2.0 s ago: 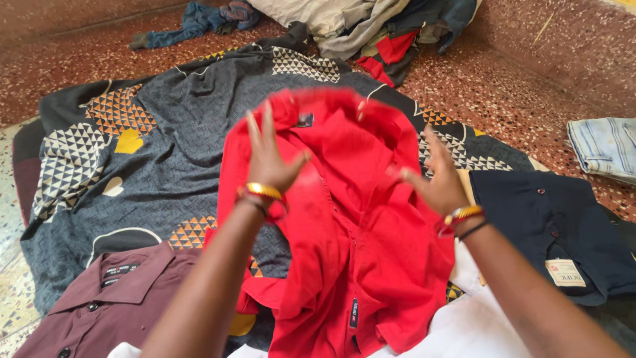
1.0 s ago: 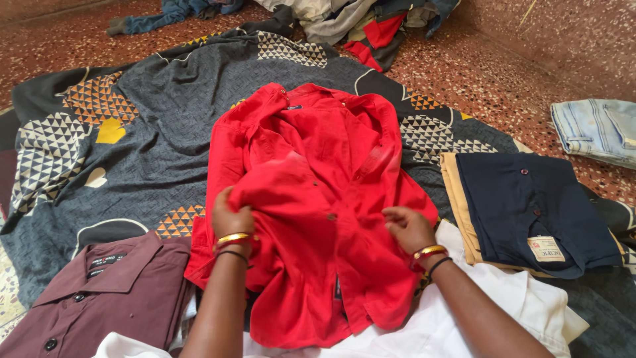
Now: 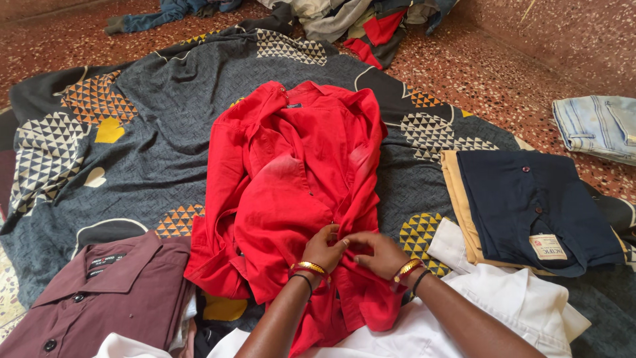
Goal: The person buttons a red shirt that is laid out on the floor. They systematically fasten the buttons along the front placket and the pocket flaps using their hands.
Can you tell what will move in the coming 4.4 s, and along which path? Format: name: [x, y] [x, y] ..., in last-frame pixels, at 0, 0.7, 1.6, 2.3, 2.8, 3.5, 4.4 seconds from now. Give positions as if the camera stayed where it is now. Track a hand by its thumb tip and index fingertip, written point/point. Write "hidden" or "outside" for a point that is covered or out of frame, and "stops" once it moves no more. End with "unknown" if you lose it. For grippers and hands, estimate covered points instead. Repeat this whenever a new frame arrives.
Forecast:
red button-up shirt: [313, 202] [318, 204] [298, 197] [290, 197] [294, 198] [303, 197] [320, 201]
left hand: [345, 242]/[335, 226] [330, 246]/[326, 239] [282, 190]/[288, 187] [259, 182]/[263, 180] [245, 178]/[250, 175] [286, 186]/[279, 175] [421, 281]/[435, 248]
right hand: [353, 258]/[343, 239] [429, 199]/[436, 191] [371, 237]/[368, 229] [341, 225]/[342, 204] [391, 178]/[393, 170] [378, 241]/[365, 203] [422, 215]/[408, 208]

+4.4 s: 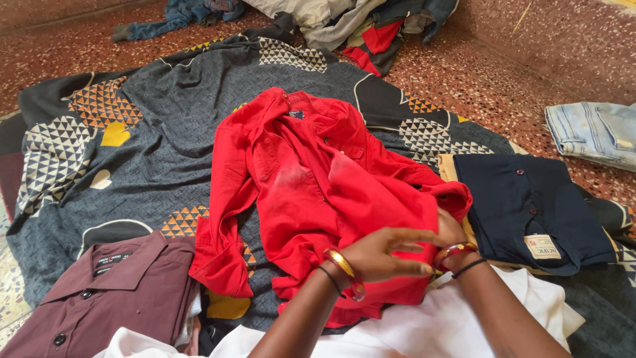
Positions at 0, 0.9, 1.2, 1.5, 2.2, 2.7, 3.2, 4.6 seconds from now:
left hand: [422, 274]/[435, 243] [279, 243]/[284, 231] [252, 255]/[242, 229] [307, 260]/[305, 239] [311, 277]/[310, 259] [333, 276]/[334, 272] [345, 275]/[345, 274] [343, 275]/[342, 274]
right hand: [422, 212]/[409, 206] [415, 224]/[406, 218] [451, 219]/[463, 202] [387, 251]/[386, 232] [427, 278]/[410, 281] [381, 271]/[363, 264] [373, 289]/[374, 287] [357, 296]/[363, 277]

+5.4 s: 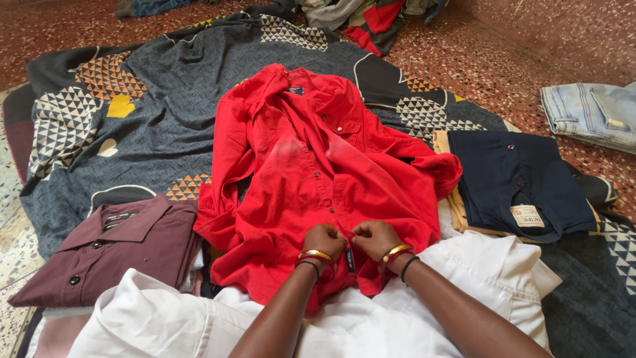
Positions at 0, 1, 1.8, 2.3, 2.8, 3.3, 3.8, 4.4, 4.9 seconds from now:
left hand: [341, 240]/[340, 241] [347, 234]/[346, 231] [341, 230]/[340, 229] [349, 223]/[344, 226] [344, 221]/[343, 225] [346, 225]/[343, 227] stops

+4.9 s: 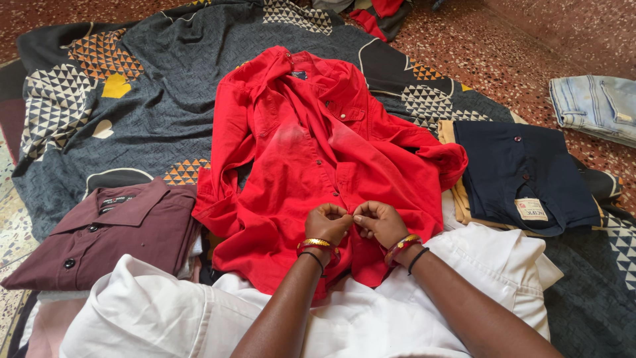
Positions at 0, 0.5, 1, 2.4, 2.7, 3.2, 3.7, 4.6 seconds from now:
left hand: [351, 216]/[344, 216] [346, 219]/[344, 213] [346, 229]/[342, 219] [303, 270]/[300, 263] [314, 237]/[313, 231] [334, 239]/[336, 239] [338, 232]/[337, 231] [346, 207]/[346, 206]
right hand: [356, 216]/[355, 216] [359, 216]/[357, 217] [358, 219]/[356, 219] [393, 248]/[396, 248] [385, 233]/[380, 233] [364, 231]/[351, 220] [348, 224]/[358, 229] [364, 204]/[361, 199]

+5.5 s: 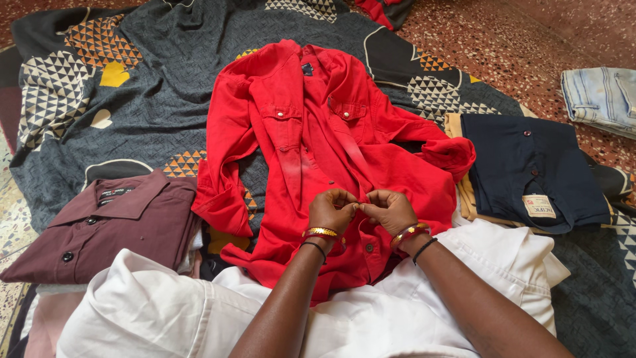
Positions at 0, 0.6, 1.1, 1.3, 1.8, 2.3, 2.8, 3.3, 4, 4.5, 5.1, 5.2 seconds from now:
left hand: [355, 205]/[354, 203] [352, 206]/[351, 202] [353, 201]/[351, 207] [351, 200]/[351, 203] [350, 203]/[350, 206] [350, 204]/[350, 206] [351, 205]/[346, 202] [349, 205]/[341, 195] [361, 239]/[362, 234] [366, 259]/[366, 257] [344, 214]/[342, 210] [341, 218]/[343, 213]
right hand: [362, 205]/[363, 203] [366, 204]/[362, 200] [360, 211]/[358, 205] [358, 210]/[357, 206] [359, 209]/[359, 208] [359, 208]/[359, 207] [358, 208]/[356, 207] [360, 206]/[357, 203] [366, 203]/[361, 198] [365, 226]/[365, 213] [352, 232]/[362, 220] [352, 231]/[362, 220]

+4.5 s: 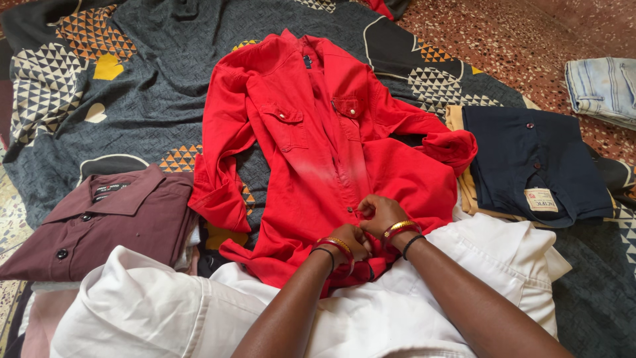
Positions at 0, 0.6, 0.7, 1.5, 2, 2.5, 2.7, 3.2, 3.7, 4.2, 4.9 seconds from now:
left hand: [365, 256]/[365, 254] [343, 210]/[341, 206] [340, 214]/[341, 209] [350, 206]/[348, 204] [349, 205]/[349, 201] [349, 202]/[348, 199] [347, 201]/[347, 198] [345, 196]/[345, 195] [345, 192]/[346, 195] [348, 192]/[348, 195] [348, 197]/[342, 197]
right hand: [363, 223]/[363, 209] [350, 229]/[361, 216] [350, 228]/[361, 217] [358, 207]/[359, 201] [358, 199]/[357, 201] [357, 201]/[359, 195] stops

